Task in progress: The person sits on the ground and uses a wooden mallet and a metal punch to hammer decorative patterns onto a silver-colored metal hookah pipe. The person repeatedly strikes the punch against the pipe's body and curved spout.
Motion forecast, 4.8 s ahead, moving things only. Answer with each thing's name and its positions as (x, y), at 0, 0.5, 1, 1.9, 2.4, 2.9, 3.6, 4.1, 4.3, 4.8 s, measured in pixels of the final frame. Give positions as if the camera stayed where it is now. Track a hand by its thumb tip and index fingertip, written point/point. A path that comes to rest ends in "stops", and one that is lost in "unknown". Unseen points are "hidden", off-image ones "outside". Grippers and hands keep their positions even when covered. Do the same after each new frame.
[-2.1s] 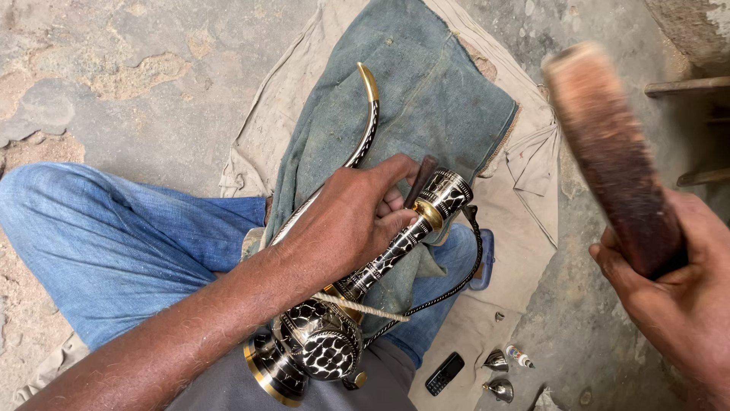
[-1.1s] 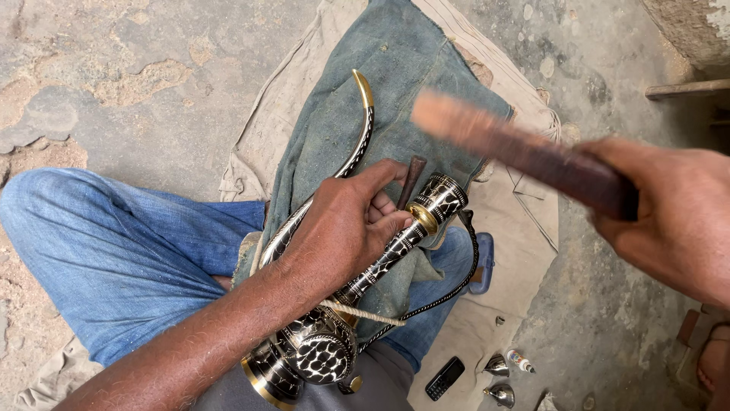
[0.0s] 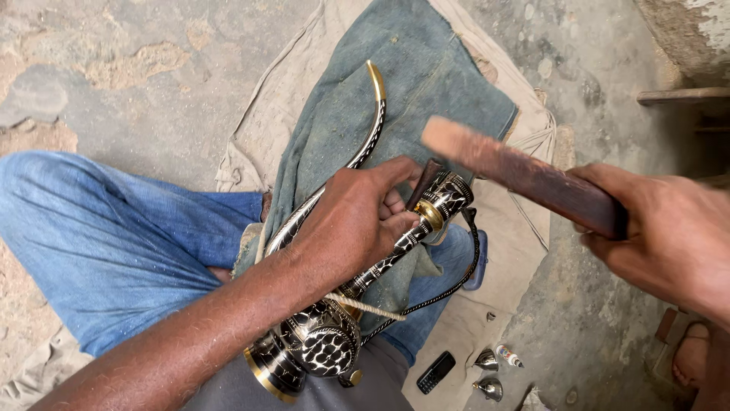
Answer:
wooden mallet stick: (526, 178) (617, 129) (614, 124) (532, 178) (545, 155) (543, 142) (681, 142) (500, 266) (450, 292) (436, 282)
dark metal punch: (423, 184) (424, 180) (427, 182) (425, 182) (427, 184) (426, 183) (424, 179) (303, 156) (288, 202) (330, 202)
left hand: (419, 222)/(428, 179) (419, 221)/(427, 175) (424, 221)/(432, 170) (423, 221)/(428, 174) (423, 221)/(432, 173) (421, 222)/(427, 177) (418, 215)/(421, 177) (315, 214)/(312, 166) (300, 245)/(297, 210) (336, 240)/(332, 209)
right hand: (595, 236)/(577, 189) (582, 196)/(606, 166) (582, 206)/(605, 173) (606, 248)/(589, 200) (602, 232)/(608, 186) (594, 225)/(600, 176) (611, 133)/(641, 120) (469, 276)/(478, 258) (421, 292)/(430, 282) (407, 286)/(419, 276)

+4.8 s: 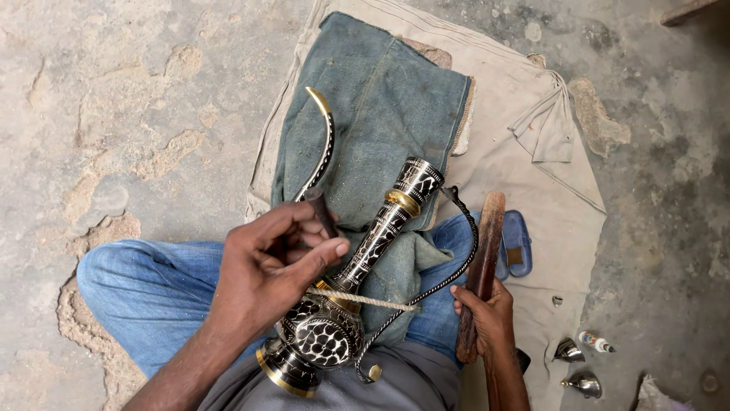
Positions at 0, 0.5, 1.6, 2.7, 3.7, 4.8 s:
wooden mallet stick: (481, 276) (476, 279) (556, 293) (561, 323) (610, 356) (537, 274)
dark metal punch: (324, 216) (369, 167) (428, 232) (430, 241) (418, 224) (420, 224)
left hand: (338, 249)/(329, 222) (375, 204)/(373, 175) (408, 254)/(441, 220) (408, 256)/(450, 231) (409, 245)/(434, 214) (403, 245)/(433, 209)
right hand: (452, 287)/(463, 275) (447, 289)/(458, 272) (510, 358)/(535, 316) (502, 369)/(529, 330) (520, 353)/(549, 343) (566, 322)/(580, 256)

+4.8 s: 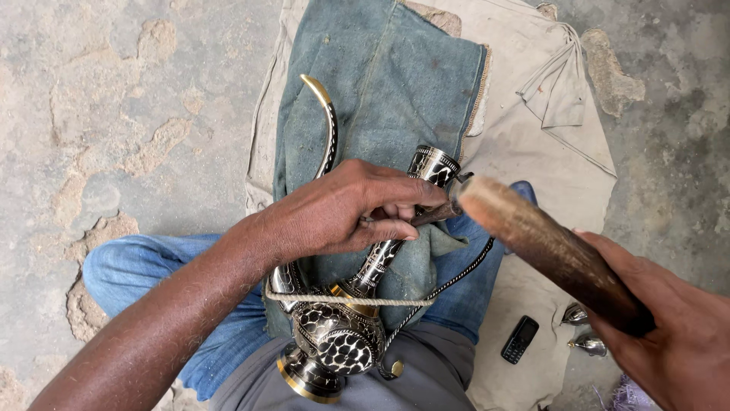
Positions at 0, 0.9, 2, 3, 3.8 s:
wooden mallet stick: (553, 253) (591, 235) (552, 121) (586, 93) (566, 158)
dark metal punch: (433, 213) (431, 213) (406, 184) (415, 181) (424, 180)
left hand: (417, 237)/(447, 196) (427, 232)/(456, 189) (412, 222)/(411, 173) (416, 220)/(419, 169) (421, 217)/(426, 172)
right hand: (583, 300)/(600, 235) (606, 286)/(640, 245) (610, 180)/(597, 136) (617, 192)/(613, 123) (620, 199)/(595, 135)

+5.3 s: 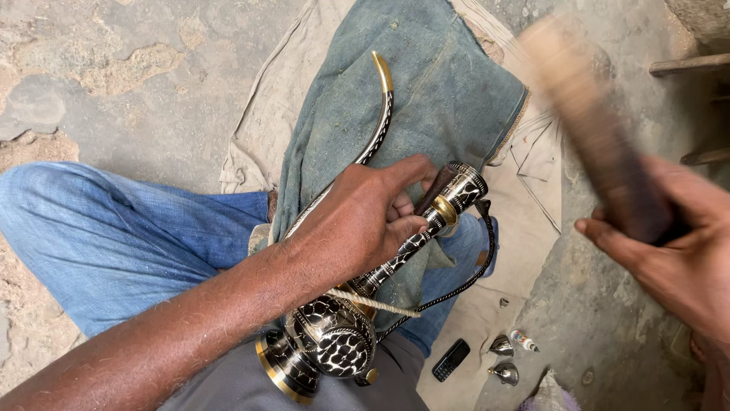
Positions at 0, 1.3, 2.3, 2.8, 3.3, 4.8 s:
wooden mallet stick: (599, 137) (637, 131) (611, 189) (702, 285) (696, 210) (486, 264)
dark metal punch: (433, 192) (437, 189) (448, 197) (445, 181) (444, 191) (283, 180)
left hand: (427, 225)/(439, 188) (426, 223)/(439, 184) (436, 229)/(454, 182) (435, 219)/(447, 177) (434, 225)/(448, 180) (275, 213)/(280, 171)
right hand: (590, 229)/(600, 181) (598, 231)/(607, 183) (602, 252)/(623, 214) (623, 249)/(657, 208) (630, 195)/(698, 124) (444, 271)/(465, 250)

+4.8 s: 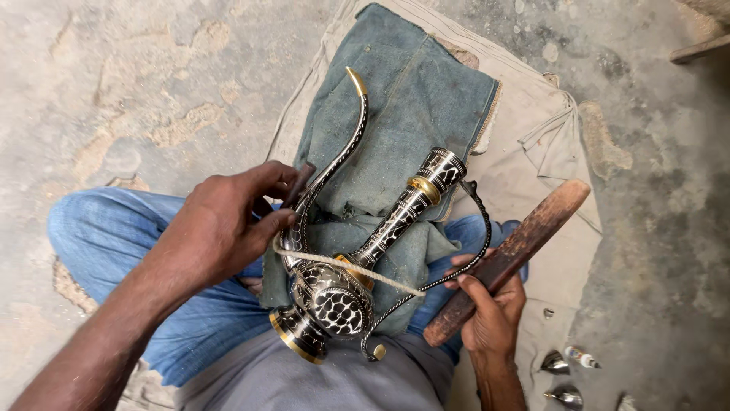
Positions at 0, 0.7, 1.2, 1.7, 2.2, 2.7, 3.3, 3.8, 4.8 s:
wooden mallet stick: (508, 263) (491, 207) (560, 216) (512, 220) (465, 216) (462, 213) (529, 174) (460, 203) (508, 234)
dark metal punch: (297, 188) (245, 172) (371, 168) (378, 141) (371, 164) (366, 166) (374, 159) (380, 158) (392, 174)
engraved black and silver metal vessel with spout: (360, 260) (337, 237) stops
left hand: (290, 217)/(294, 183) (251, 197)/(251, 174) (373, 195)/(380, 170) (382, 175)/(392, 143) (362, 190)/(372, 156) (360, 188)/(374, 148) (364, 186)/(374, 150) (371, 186)/(386, 145) (375, 194)/(387, 169)
right hand: (465, 274)/(484, 251) (449, 227)/(464, 202) (492, 290)/(525, 222) (469, 284)/(487, 247) (491, 257)/(509, 194) (495, 247)/(509, 181) (495, 236)/(520, 179) (490, 263)/(504, 193) (450, 340)/(469, 270)

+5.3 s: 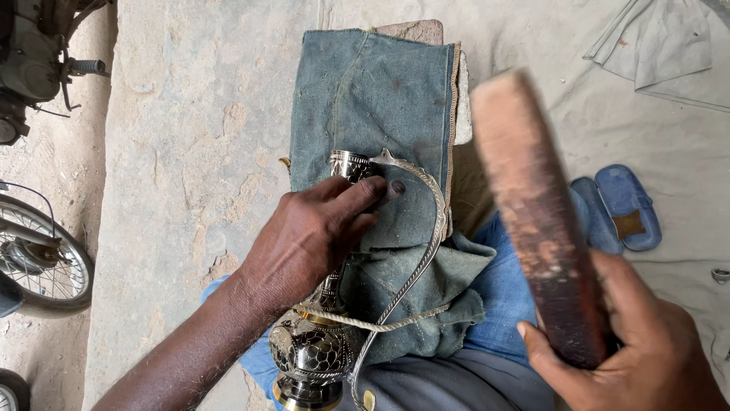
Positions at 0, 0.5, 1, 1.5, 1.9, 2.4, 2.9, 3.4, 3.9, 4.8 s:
wooden mallet stick: (542, 223) (512, 220) (602, 187) (504, 229) (488, 248) (566, 285) (563, 275) (629, 233) (570, 129) (511, 159)
dark metal punch: (388, 193) (390, 191) (392, 191) (397, 192) (387, 190) (225, 209) (251, 194) (390, 129) (393, 132) (393, 135)
left hand: (374, 222)/(383, 185) (375, 223)/(386, 185) (379, 221)/(390, 185) (381, 217)/(393, 181) (382, 216)/(397, 182) (252, 225)/(239, 214) (273, 212)/(259, 189) (392, 162)/(387, 134) (392, 162)/(399, 124) (395, 164)/(404, 127)
right hand: (531, 337)/(551, 262) (526, 331)/(538, 263) (523, 314)/(548, 267) (521, 326)/(533, 255) (514, 331)/(534, 275) (535, 319)/(545, 288) (536, 306)/(548, 287) (569, 285)/(598, 254) (579, 209)/(597, 154) (574, 218)/(573, 155)

